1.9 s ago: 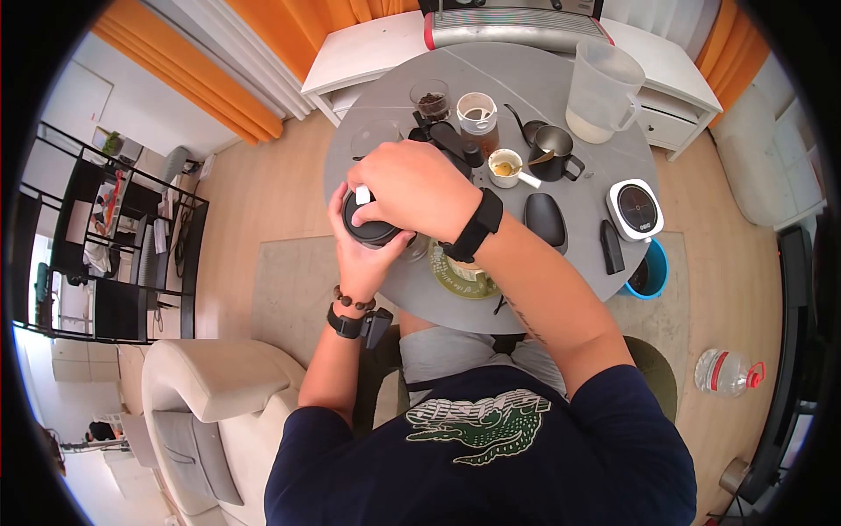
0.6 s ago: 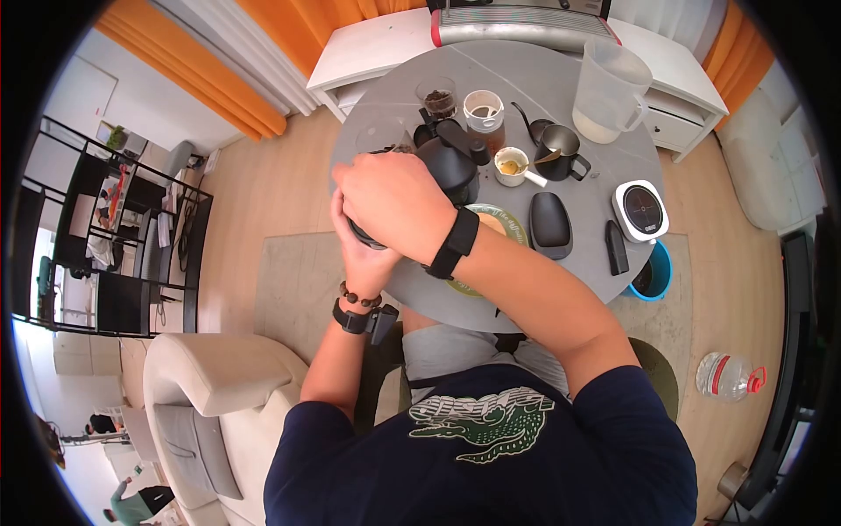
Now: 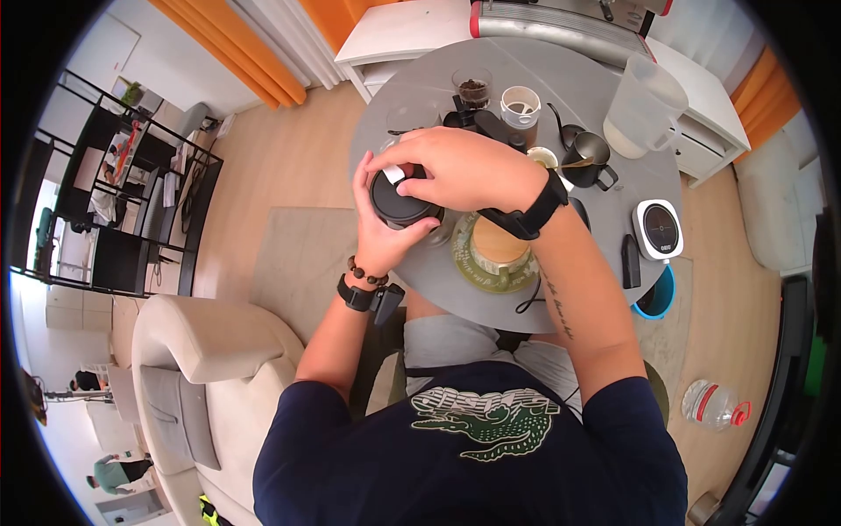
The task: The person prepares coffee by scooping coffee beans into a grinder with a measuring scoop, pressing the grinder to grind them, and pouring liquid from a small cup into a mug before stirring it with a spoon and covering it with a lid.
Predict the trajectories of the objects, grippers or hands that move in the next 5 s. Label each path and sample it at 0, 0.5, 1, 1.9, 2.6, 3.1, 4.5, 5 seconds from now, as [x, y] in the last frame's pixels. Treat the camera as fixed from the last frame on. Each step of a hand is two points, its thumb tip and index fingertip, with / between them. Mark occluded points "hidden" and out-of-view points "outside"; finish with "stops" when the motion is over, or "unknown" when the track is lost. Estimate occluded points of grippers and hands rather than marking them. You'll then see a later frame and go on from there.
left hand: [437, 223]/[368, 153] [441, 228]/[362, 159] [430, 234]/[380, 154] [427, 228]/[369, 156] [433, 219]/[382, 163] [431, 228]/[366, 166] [427, 214]/[378, 172] [404, 200]/[394, 182]
right hand: [410, 187]/[380, 179] [393, 188]/[389, 174] [392, 190]/[379, 178] [398, 188]/[396, 173] [395, 185]/[391, 170] [396, 188]/[394, 175] [387, 193]/[395, 191] [387, 193]/[398, 185]

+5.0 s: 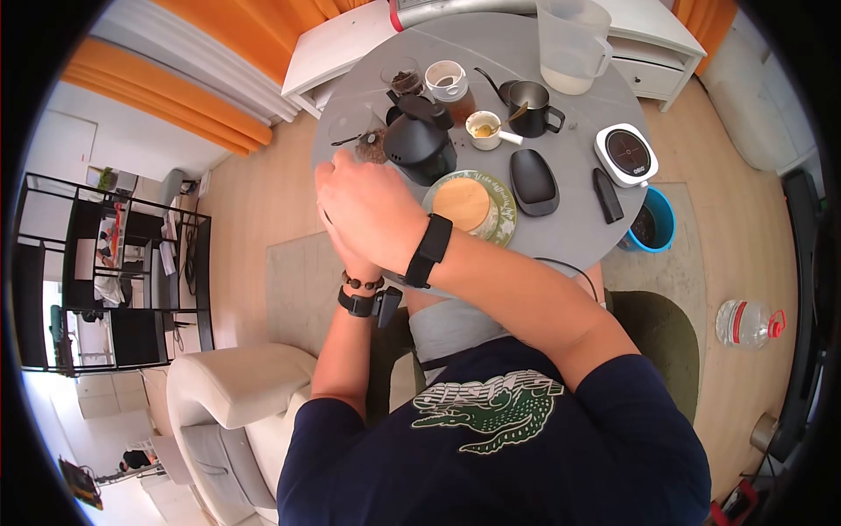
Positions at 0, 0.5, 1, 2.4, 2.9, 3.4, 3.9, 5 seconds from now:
translucent plastic pitcher: [572, 45] [572, 45] [572, 45] [591, 44] [626, 72] [608, 113] [601, 128] [606, 130]
black cylindrical grinder with white tag: [351, 208] [351, 209] [360, 198] stops
left hand: [361, 201]/[348, 188] [355, 205]/[339, 185] [389, 217]/[314, 186] [335, 236]/[332, 225] [344, 235]/[335, 223] [344, 234]/[334, 223] [353, 235]/[350, 223] [305, 206]/[307, 189]
right hand: [333, 199]/[341, 188] [334, 197]/[340, 186] [423, 57]/[415, 51] [628, 36]/[625, 50] [683, 39]/[698, 79] [644, 69]/[663, 109] [624, 76]/[642, 112] [614, 72]/[646, 110]

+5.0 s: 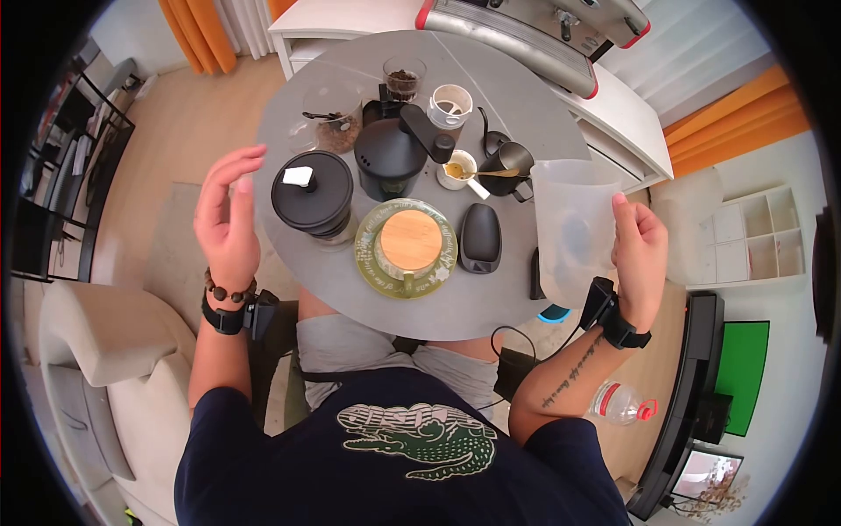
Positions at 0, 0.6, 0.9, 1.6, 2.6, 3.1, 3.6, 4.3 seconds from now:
left hand: [247, 180]/[257, 161] [321, 200]/[333, 190] stops
right hand: [619, 193]/[626, 237] [610, 184]/[617, 226] [608, 181]/[613, 222] [609, 173]/[616, 212] stops

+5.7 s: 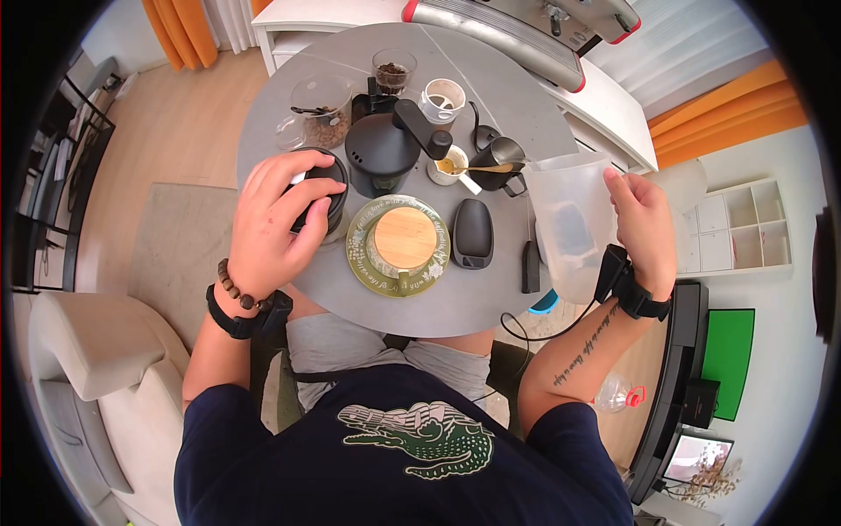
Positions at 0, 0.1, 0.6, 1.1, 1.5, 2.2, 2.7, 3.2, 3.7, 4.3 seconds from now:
translucent plastic pitcher: [572, 225] [572, 225] [571, 225] [574, 220] [598, 204] [599, 134] [577, 138] [578, 141] [575, 130] [575, 130]
right hand: [610, 169]/[616, 207] [610, 169]/[616, 207] [610, 169]/[616, 207] [616, 168]/[618, 205] [654, 197]/[642, 226] [638, 154]/[628, 163] [609, 155]/[598, 164] [608, 159]/[600, 161] [588, 194]/[591, 190] [521, 177]/[518, 178]

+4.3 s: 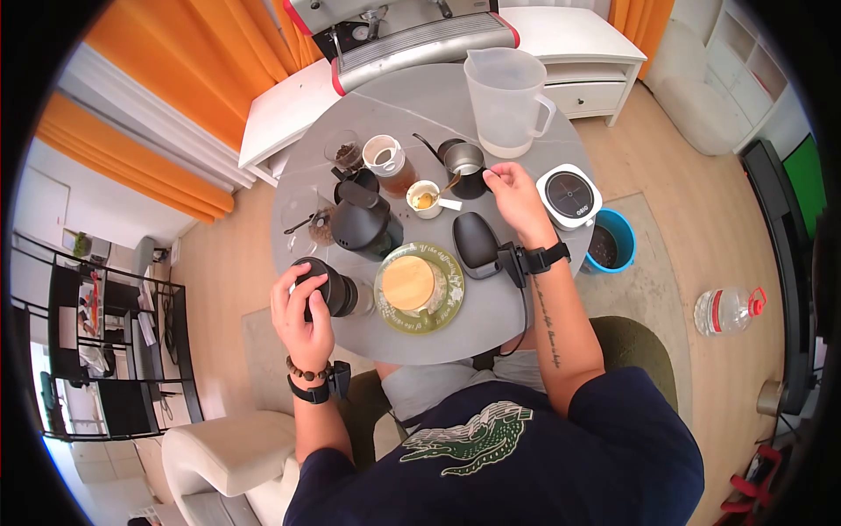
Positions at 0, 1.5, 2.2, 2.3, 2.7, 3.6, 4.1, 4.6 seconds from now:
black gooseneck kettle: [464, 170] [474, 193] stops
small black kettle lid: [449, 149] [449, 149] [449, 153] [450, 152] [442, 139] [468, 177] stops
right hand: [486, 171]/[491, 171] [488, 139]/[488, 134] [450, 151]/[448, 144] [453, 152]/[451, 147] [445, 137]/[447, 135] [470, 172]/[472, 168] stops

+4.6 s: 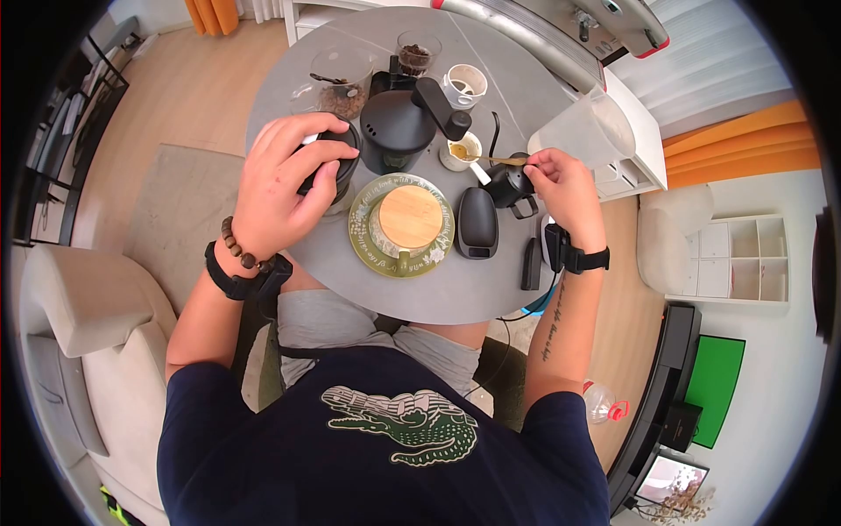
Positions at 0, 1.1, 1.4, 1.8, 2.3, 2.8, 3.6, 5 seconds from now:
black gooseneck kettle: [510, 181] [510, 181] [510, 181] [510, 181] [510, 181] [514, 183] [512, 185] [596, 199]
small black kettle lid: [522, 170] [520, 169] [520, 168] [521, 172] [526, 174] [526, 174] [525, 176] [622, 193]
right hand: [530, 169]/[531, 166] [529, 173]/[536, 167] [528, 172]/[528, 166] [530, 173]/[526, 169] [555, 165]/[549, 159] [540, 199]/[532, 199] [531, 197]/[516, 215] [631, 224]/[613, 246]

